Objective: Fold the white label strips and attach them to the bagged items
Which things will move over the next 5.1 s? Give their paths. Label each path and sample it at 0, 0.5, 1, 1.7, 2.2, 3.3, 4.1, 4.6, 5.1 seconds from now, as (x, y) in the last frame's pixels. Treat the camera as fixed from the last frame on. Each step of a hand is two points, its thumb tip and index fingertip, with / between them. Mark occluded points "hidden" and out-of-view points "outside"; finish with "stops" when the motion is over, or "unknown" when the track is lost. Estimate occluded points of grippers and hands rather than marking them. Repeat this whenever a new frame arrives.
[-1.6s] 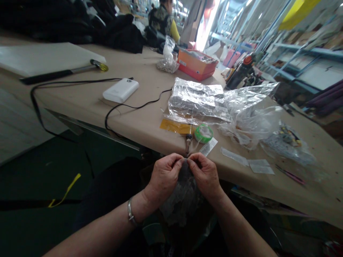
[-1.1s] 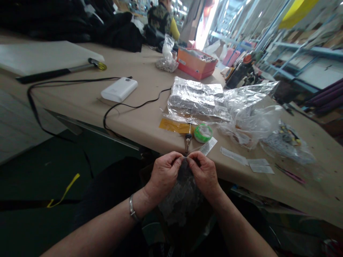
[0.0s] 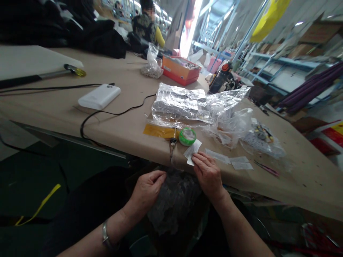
white label strip: (192, 156) (193, 180) (194, 185) (199, 197) hidden hidden hidden hidden hidden
white label strip: (218, 156) (218, 156) (213, 164) (197, 190) (195, 190) hidden hidden hidden hidden
white label strip: (242, 166) (242, 166) (242, 166) (242, 166) (242, 166) (190, 192) (194, 203) (192, 203) (194, 209)
left hand: (169, 176)/(172, 178) (198, 173)/(198, 174) (198, 177)/(198, 179) (206, 180)/(209, 184) (202, 181)/(202, 182) (199, 183)/(200, 183) (204, 190)/(207, 197) (203, 192)/(205, 197) (206, 198)/(208, 205)
right hand: (195, 163)/(190, 158) (203, 180)/(202, 167) (215, 170)/(211, 165) (201, 196)/(196, 198) (232, 176)/(239, 163) (196, 200)/(189, 197) (202, 201)/(193, 183) (201, 196)/(192, 183) (207, 205)/(196, 195)

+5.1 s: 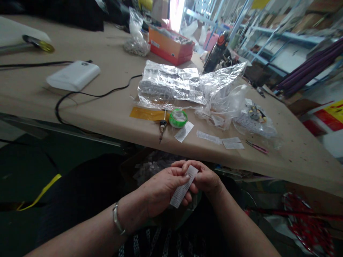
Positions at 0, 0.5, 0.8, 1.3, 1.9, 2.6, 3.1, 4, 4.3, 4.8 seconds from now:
white label strip: (184, 186) (178, 179) (175, 178) (166, 170) (159, 152) (159, 149) hidden hidden hidden hidden
white label strip: (184, 131) (184, 131) (184, 131) (184, 131) (184, 131) (184, 131) (184, 131) (184, 135) (177, 161) (177, 171)
left hand: (193, 175)/(196, 182) (188, 170)/(189, 177) (184, 168)/(185, 175) (172, 162)/(174, 170) (156, 148)/(159, 151) (156, 145)/(160, 148) (154, 151)/(158, 154) (165, 162)/(167, 167) (181, 152)/(184, 156) (186, 159)/(186, 161)
right hand: (194, 181)/(185, 173) (187, 171)/(185, 155) (186, 167)/(184, 154) (172, 158)/(174, 161) (161, 149)/(161, 152) (162, 145)/(161, 148) (168, 147)/(169, 151) (186, 146)/(180, 143) (183, 171)/(176, 170) (201, 149)/(200, 141)

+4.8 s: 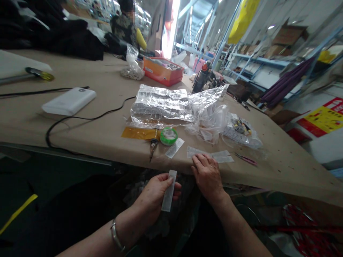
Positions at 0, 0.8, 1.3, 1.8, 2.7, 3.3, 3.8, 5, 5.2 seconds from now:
white label strip: (198, 154) (173, 190) (174, 192) (172, 194) hidden hidden hidden hidden hidden
white label strip: (223, 159) (223, 159) (223, 159) (228, 164) (167, 192) (172, 206) (167, 204) (153, 180) (149, 173)
left hand: (177, 177)/(177, 180) (181, 180)/(182, 181) (180, 181)/(182, 182) (180, 181)/(181, 182) (175, 180)/(175, 182) (181, 190)/(184, 193) (178, 189)/(179, 196) (157, 179)/(159, 184) (148, 172)/(152, 175)
right hand: (193, 166)/(191, 157) (177, 197)/(173, 201) (213, 170)/(218, 157) (228, 172)/(224, 168) (169, 206)/(166, 197) (182, 196)/(171, 190) (174, 190)/(171, 175) (156, 176)/(157, 179) (152, 171)/(154, 174)

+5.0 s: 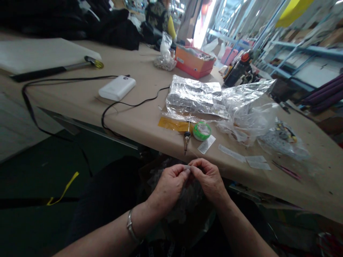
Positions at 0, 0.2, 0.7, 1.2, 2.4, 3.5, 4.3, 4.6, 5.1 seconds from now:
white label strip: (188, 171) (184, 164) (184, 159) (184, 157) hidden hidden hidden hidden hidden
white label strip: (206, 144) (206, 144) (206, 144) (206, 144) (202, 176) (203, 197) hidden hidden hidden
white label strip: (232, 153) (232, 153) (232, 153) (232, 153) (232, 153) (204, 186) (207, 194) (213, 192) (211, 205)
left hand: (193, 171)/(194, 176) (184, 162)/(187, 166) (182, 158)/(186, 161) (183, 155)/(186, 159) (209, 167)/(210, 169) (217, 180)/(219, 180) (217, 189)/(218, 186) (220, 183)/(219, 180) (227, 197)/(223, 195)
right hand: (191, 168)/(191, 171) (187, 162)/(188, 165) (188, 158)/(188, 161) (188, 156)/(187, 158) (212, 186)/(205, 179) (210, 195)/(206, 199) (210, 205)/(207, 203) (217, 217)/(211, 209) (249, 176)/(258, 162)

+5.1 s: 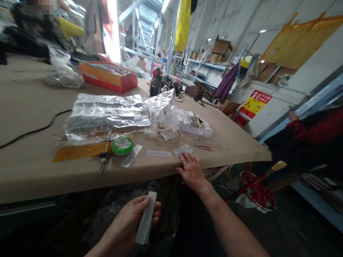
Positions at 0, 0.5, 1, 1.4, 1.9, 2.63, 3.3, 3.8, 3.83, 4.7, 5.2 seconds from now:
white label strip: (146, 218) (147, 211) hidden hidden hidden hidden hidden hidden hidden hidden hidden
white label strip: (185, 152) (154, 185) (137, 206) (136, 205) (137, 219) (136, 230) (127, 225) (120, 226) (119, 226) (105, 191) (104, 189)
left hand: (157, 199)/(154, 200) (154, 189)/(155, 191) (141, 190)/(140, 192) (139, 190)/(139, 196) (144, 196)/(147, 201) (144, 212)/(145, 225) (137, 205)/(139, 213) (126, 203)/(128, 213) (125, 203)/(127, 214) (93, 192)/(100, 194) (93, 188)/(99, 191)
right hand: (178, 168)/(181, 154) (160, 194)/(155, 196) (140, 218)/(133, 223) (138, 220)/(129, 227) (141, 195)/(145, 196) (142, 217)/(137, 211) (131, 208)/(127, 195) (127, 198)/(128, 197) (126, 198)/(128, 198) (106, 189)/(107, 191) (106, 186)/(106, 188)

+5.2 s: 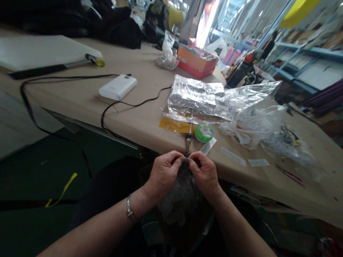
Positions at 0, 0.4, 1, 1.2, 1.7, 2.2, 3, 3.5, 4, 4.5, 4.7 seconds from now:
white label strip: (208, 146) (208, 146) (206, 149) (203, 165) (200, 190) (204, 194) (207, 201) hidden hidden hidden hidden
white label strip: (233, 156) (233, 156) (233, 156) (233, 156) (230, 152) (221, 178) (209, 193) (205, 195) (205, 205) hidden hidden
white label strip: (259, 163) (259, 163) (259, 163) (259, 163) (259, 163) (259, 163) (259, 163) (259, 162) (213, 187) (202, 188) (204, 191)
left hand: (184, 159)/(187, 163) (184, 156)/(186, 161) (179, 169)/(182, 170) (196, 171)/(198, 174) (209, 178)/(209, 178) (216, 183)/(218, 185) (222, 185)/(222, 186) (213, 184)/(211, 182) (216, 186)/(216, 186) (207, 182)/(206, 181) (208, 178)/(206, 182)
right hand: (190, 161)/(189, 163) (190, 158)/(189, 160) (206, 159)/(203, 152) (207, 174)/(201, 173) (220, 165)/(229, 150) (227, 183)/(221, 184) (213, 201)/(205, 204) (248, 176)/(253, 163) (215, 203)/(208, 200) (206, 207)/(198, 205) (206, 206)/(199, 204)

